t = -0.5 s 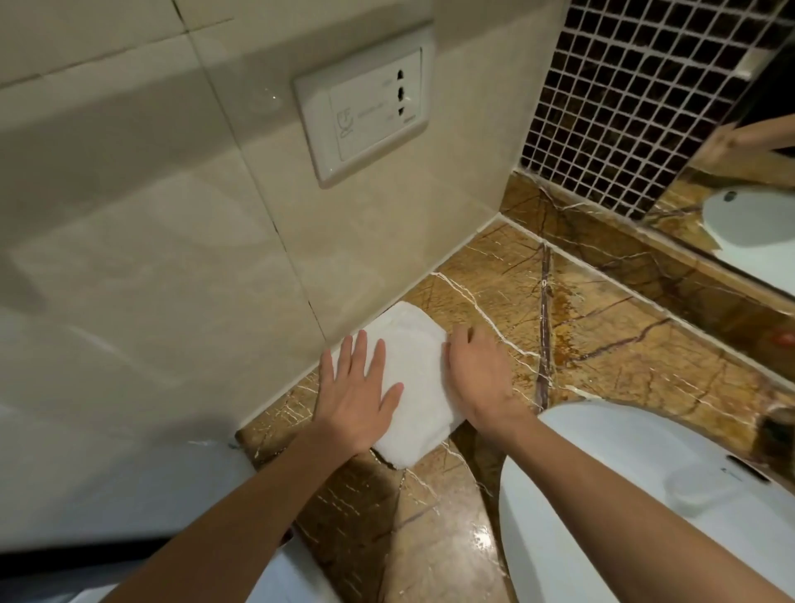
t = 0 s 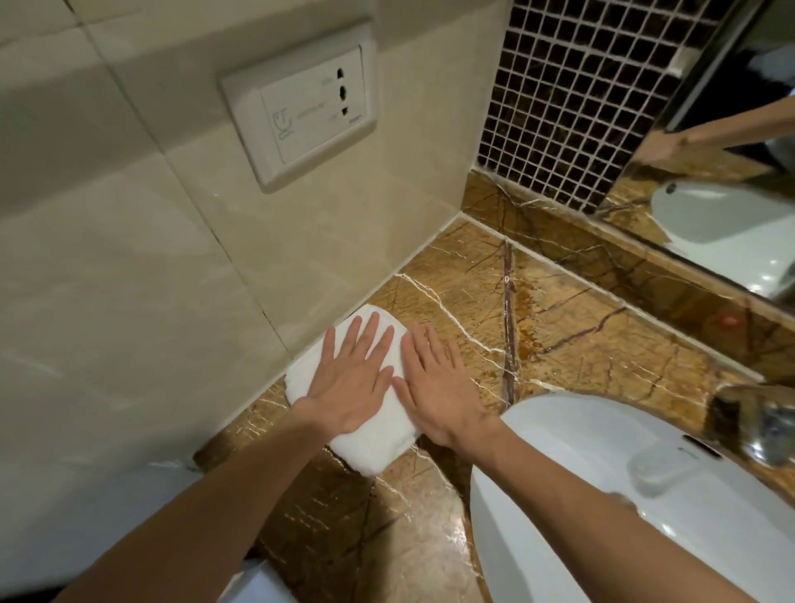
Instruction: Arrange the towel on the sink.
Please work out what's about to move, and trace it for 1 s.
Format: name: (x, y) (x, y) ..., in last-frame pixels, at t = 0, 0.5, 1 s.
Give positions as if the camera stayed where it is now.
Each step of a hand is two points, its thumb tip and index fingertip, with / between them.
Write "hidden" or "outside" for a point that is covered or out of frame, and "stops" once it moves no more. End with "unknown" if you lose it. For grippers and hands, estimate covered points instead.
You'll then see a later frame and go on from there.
left hand: (389, 363)/(388, 322) (372, 383)/(365, 339) (370, 386)/(357, 343)
right hand: (394, 372)/(407, 328) (396, 408)/(408, 357) (393, 400)/(401, 350)

